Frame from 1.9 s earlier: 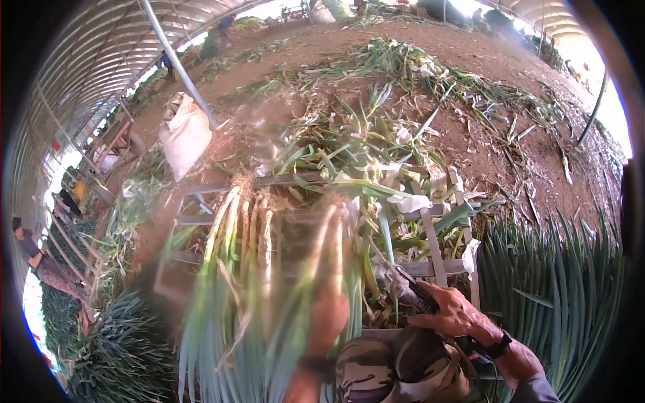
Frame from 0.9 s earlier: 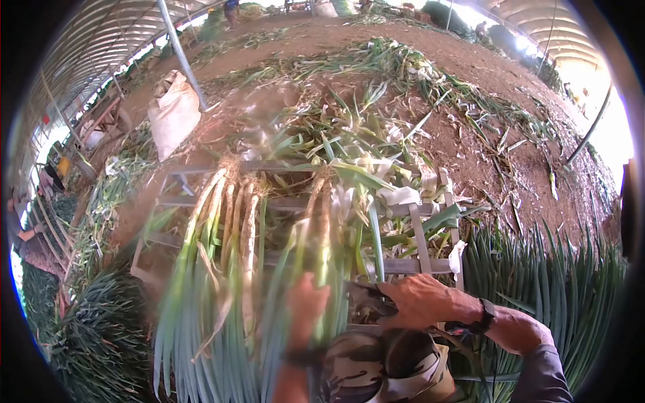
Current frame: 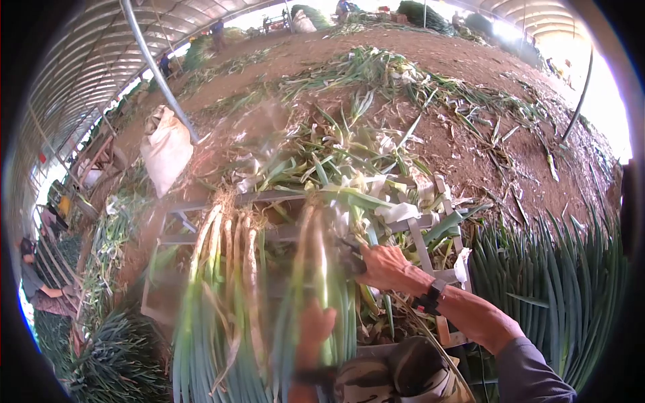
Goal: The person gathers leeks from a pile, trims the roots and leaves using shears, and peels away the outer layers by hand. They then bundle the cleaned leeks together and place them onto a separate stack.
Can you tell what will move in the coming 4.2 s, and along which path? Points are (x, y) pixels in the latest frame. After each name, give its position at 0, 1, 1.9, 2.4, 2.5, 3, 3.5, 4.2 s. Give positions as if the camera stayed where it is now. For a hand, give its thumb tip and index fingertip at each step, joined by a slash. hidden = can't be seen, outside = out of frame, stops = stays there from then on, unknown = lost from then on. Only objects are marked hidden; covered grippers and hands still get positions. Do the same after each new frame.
dark handheld trimming tool with hose: (351, 258) (342, 333) (334, 261) (354, 318) (346, 329) (328, 347) (336, 335) (324, 340)
pair of leeks: (312, 284) (307, 304) (312, 288) (318, 304) (319, 310) (313, 308) stops
thick leek: (252, 297) (252, 297) (252, 297) (252, 297) (252, 297) (259, 320) (279, 303) (272, 306)
left hand: (330, 309)/(319, 308) (302, 323)/(288, 316) (307, 315)/(295, 309) (325, 320)/(314, 314) (315, 329)/(307, 325) (267, 345)/(259, 346) (280, 314)/(269, 307) (282, 333)/(270, 322)
right hand: (358, 276)/(369, 259) (363, 353)/(371, 326) (349, 283)/(343, 254) (370, 344)/(375, 313) (363, 354)/(368, 321) (349, 374)/(345, 341) (351, 359)/(352, 330) (346, 363)/(344, 334)

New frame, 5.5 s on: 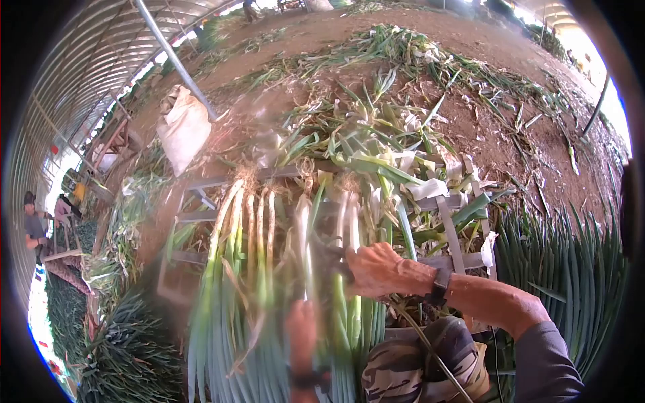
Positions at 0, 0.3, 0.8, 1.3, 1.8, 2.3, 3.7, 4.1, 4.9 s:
dark handheld trimming tool with hose: (338, 262) (345, 302) (343, 264) (337, 258) (366, 294) (345, 312) (323, 295) (317, 317) (317, 323)
thick leek: (305, 282) (299, 280) (301, 267) (318, 279) (315, 276) (321, 278) stops
thin leek: (270, 270) (270, 270) (270, 270) (270, 270) (270, 270) (270, 270) (305, 272) (293, 295) (293, 295)
medium leek: (260, 272) (260, 272) (260, 272) (260, 272) (260, 272) (260, 272) (260, 272) (260, 272) (267, 286)
left hand: (311, 303)/(306, 306) (295, 302)/(290, 294) (306, 284)/(294, 281) (317, 304)/(306, 295) (326, 292)/(305, 282) (287, 308)/(282, 303) (322, 337)/(313, 328) (273, 300)/(260, 289) (269, 308)/(265, 310)
right hand: (350, 289)/(363, 270) (365, 321)/(372, 298) (352, 289)/(368, 266) (357, 279)/(363, 266) (387, 316)/(386, 287) (363, 334)/(366, 305) (335, 307)/(331, 298) (339, 327)/(329, 321) (334, 333)/(335, 324)

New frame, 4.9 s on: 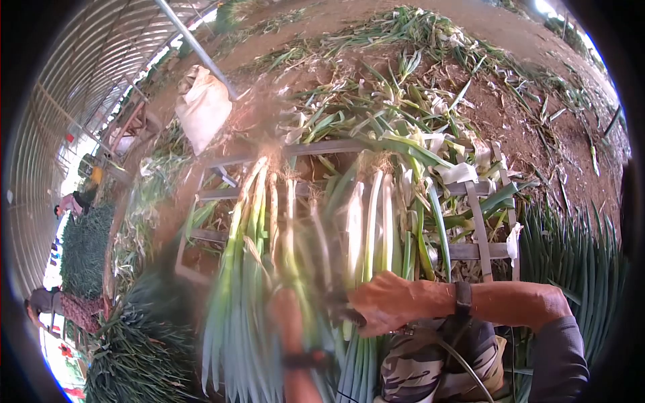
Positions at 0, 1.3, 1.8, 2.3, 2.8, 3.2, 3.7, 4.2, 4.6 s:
dark handheld trimming tool with hose: (343, 307) (332, 267) (328, 300) (334, 320) (323, 309) (319, 285) (319, 285) (310, 281) (334, 349)
medium leek: (292, 267) (312, 275) (297, 275) stops
slender leek: (273, 242) (273, 242) (273, 242) (271, 267) (278, 268) (279, 268) (289, 287) (293, 294) (273, 322)
left hand: (291, 290)/(286, 291) (313, 305)/(305, 303) (287, 293)/(270, 285) (290, 294)/(278, 282) (289, 299)/(275, 286) (292, 297)/(282, 293) (302, 322)/(296, 318) (299, 331)/(294, 321) (289, 333)/(283, 325)
right hand: (360, 319)/(361, 309) (356, 286)/(358, 276) (344, 321)/(347, 297) (351, 340)/(353, 318) (343, 335)/(349, 312) (345, 303)/(352, 295) (344, 304)/(350, 296) (335, 300)/(341, 294) (358, 356)/(348, 343)

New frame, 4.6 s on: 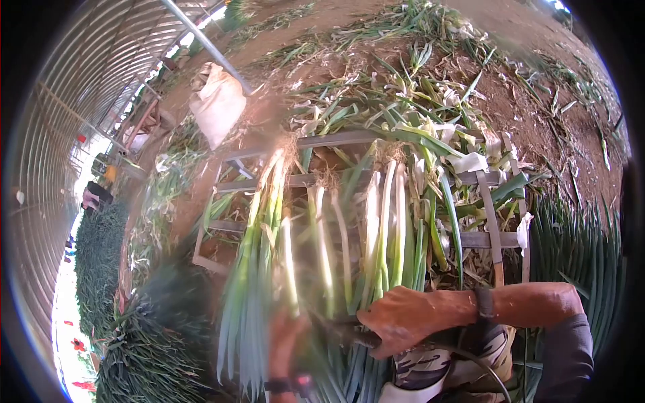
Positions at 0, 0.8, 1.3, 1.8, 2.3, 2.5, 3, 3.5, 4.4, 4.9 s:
dark handheld trimming tool with hose: (348, 330) (346, 360) (380, 344) (405, 278) (466, 238) (461, 244) (466, 251) stops
pair of leeks: (390, 260) (390, 260) (390, 260) (390, 260) (390, 260) (390, 260) (393, 251) (377, 244) (386, 243) (368, 238)
long white leek: (272, 222) (280, 269) (292, 260) (327, 258) (345, 257) (348, 254) (320, 247) (339, 243) (301, 250) (325, 236)
left hand: (305, 317)/(299, 309) (292, 313)/(279, 313) (307, 295)/(298, 295) (330, 283)/(311, 265) (349, 277)/(338, 273) (354, 273)/(340, 269) (325, 274)/(322, 271) (350, 268)/(343, 263) (316, 278)/(306, 270) (350, 267)/(336, 248)
right hand: (371, 337)/(361, 324) (382, 396)/(381, 366) (404, 373)/(413, 345) (425, 308)/(432, 282) (472, 265)/(482, 226) (472, 259)/(475, 240) (386, 235)/(401, 225) (368, 245)/(367, 240) (367, 241)/(368, 244) (349, 237)/(351, 242)

